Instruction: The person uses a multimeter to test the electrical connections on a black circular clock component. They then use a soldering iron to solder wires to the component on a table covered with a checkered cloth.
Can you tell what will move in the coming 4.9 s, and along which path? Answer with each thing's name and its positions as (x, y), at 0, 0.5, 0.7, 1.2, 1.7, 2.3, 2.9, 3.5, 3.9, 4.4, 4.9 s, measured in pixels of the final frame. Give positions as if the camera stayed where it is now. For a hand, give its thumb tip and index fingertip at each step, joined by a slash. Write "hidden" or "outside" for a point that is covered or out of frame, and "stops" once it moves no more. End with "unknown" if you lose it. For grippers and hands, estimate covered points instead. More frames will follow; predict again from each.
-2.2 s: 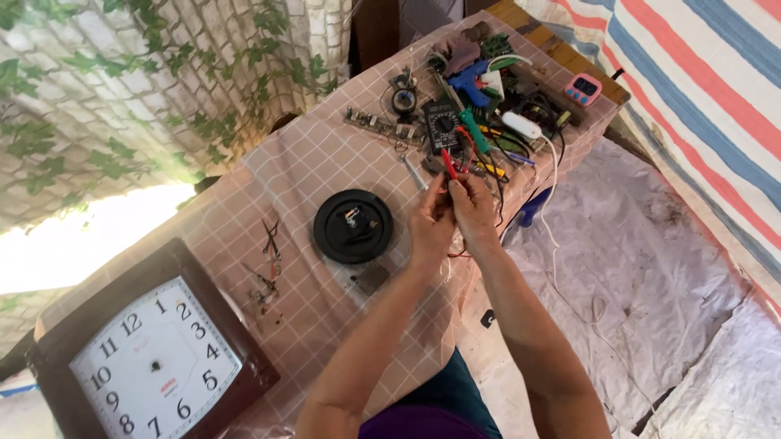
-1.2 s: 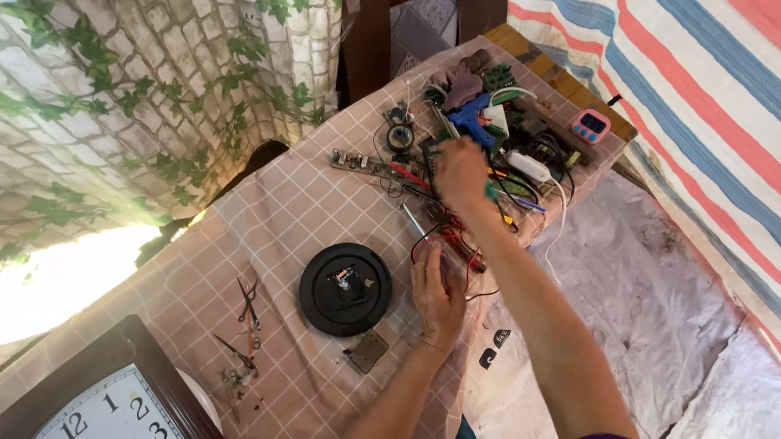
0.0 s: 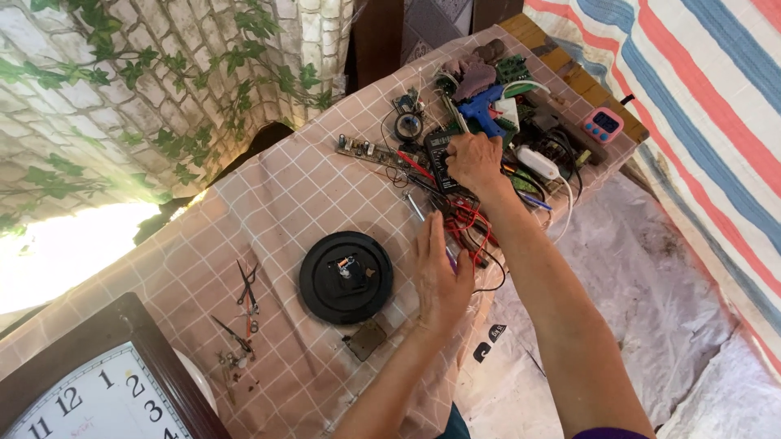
green-handled soldering iron: (461, 124) (461, 124) (461, 124) (461, 124) (461, 124) (461, 124) (461, 124) (498, 169) (531, 157) (450, 276) (471, 318)
left hand: (463, 255)/(440, 212) (451, 207)/(419, 159) (458, 192)/(435, 138) (463, 194)/(437, 126) (440, 188)/(438, 127) (464, 191)/(434, 134) (429, 314)/(417, 282) (364, 342)/(349, 320) (420, 326)/(407, 296) (429, 260)/(431, 245) (437, 315)/(446, 313)
right hand: (450, 153)/(456, 160) (455, 153)/(452, 154) (465, 149)/(463, 149) (464, 151)/(463, 157) (463, 152)/(462, 159) (488, 155)/(491, 147) (500, 185)/(506, 176) (496, 188)/(504, 197) (530, 181)/(526, 182) (473, 280)/(467, 268) (561, 140)/(552, 120)

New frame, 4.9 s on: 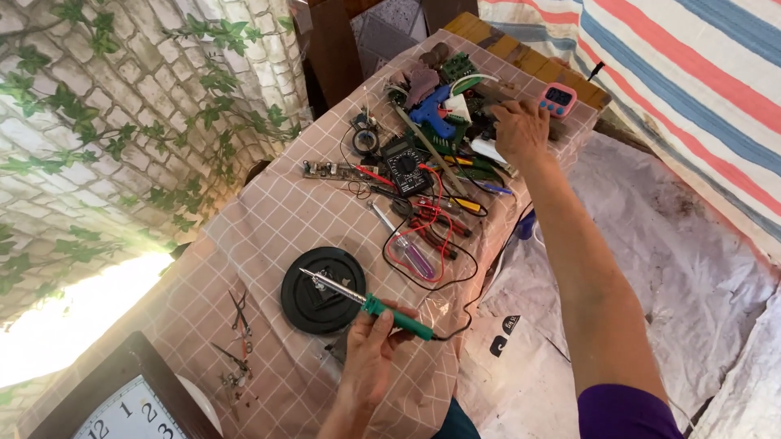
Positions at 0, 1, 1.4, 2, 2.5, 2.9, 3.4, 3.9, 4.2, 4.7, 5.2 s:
green-handled soldering iron: (372, 306) (368, 292) (352, 316) (335, 368) (333, 390) (317, 420) (304, 422) (293, 405) (288, 401) (283, 397) (281, 399)
left hand: (388, 312)/(398, 309) (389, 312)/(400, 308) (379, 319)/(390, 315) (390, 336)/(385, 329) (390, 360)/(385, 335) (328, 308)/(281, 288) (329, 299)/(292, 265) (334, 295)/(303, 265) stops
right hand: (503, 124)/(491, 107) (490, 132)/(485, 124) (483, 143)/(482, 114) (376, 344)/(372, 323) (394, 341)/(386, 329) (397, 359)/(390, 327) (396, 363)/(386, 332) (391, 354)/(380, 330) (389, 352)/(376, 333) (383, 347)/(371, 327) (384, 344)/(370, 326)

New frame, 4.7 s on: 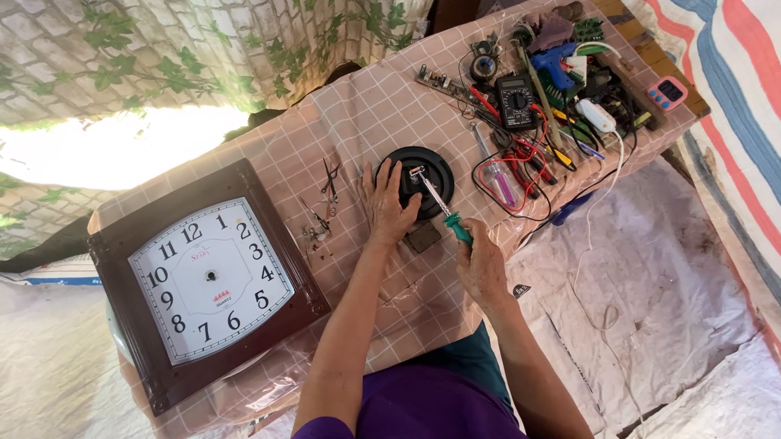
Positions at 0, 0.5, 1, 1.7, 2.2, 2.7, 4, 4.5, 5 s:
green-handled soldering iron: (451, 221) (455, 218) (467, 217) (470, 227) (462, 219) (470, 215) (453, 209) (449, 205) (450, 201)
left hand: (419, 193)/(399, 162) (420, 192)/(399, 160) (413, 166)/(415, 155) (414, 166)/(423, 163) (422, 189)/(418, 164) (419, 187)/(423, 165) (422, 184)/(411, 153) (417, 185)/(407, 154) (418, 183)/(414, 155)
right hand: (463, 247)/(462, 226) (467, 243)/(463, 223) (489, 251)/(469, 227) (488, 263)/(468, 239) (484, 252)/(470, 219) (486, 249)/(472, 217) (473, 238)/(455, 211) (467, 231)/(450, 205) (470, 226)/(453, 202)

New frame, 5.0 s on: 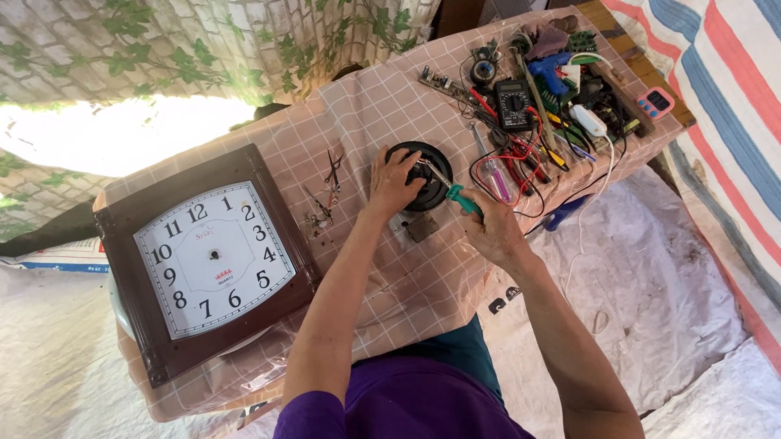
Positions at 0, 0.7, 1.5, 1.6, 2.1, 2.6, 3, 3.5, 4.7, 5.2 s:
green-handled soldering iron: (454, 191) (452, 192) (465, 203) (465, 203) (458, 197) (451, 189) (451, 189) (447, 194) (453, 189) (458, 191)
left hand: (422, 177)/(419, 151) (424, 177)/(417, 151) (426, 174)/(416, 152) (425, 171)/(415, 150) (425, 171)/(416, 149) (422, 175)/(405, 146) stops
right hand: (472, 216)/(457, 192) (469, 215)/(453, 191) (482, 232)/(469, 205) (482, 232)/(468, 206) (476, 225)/(461, 199) (469, 213)/(454, 189) (469, 212)/(452, 188) (458, 229)/(451, 200) (471, 217)/(459, 190) (476, 220)/(464, 195)

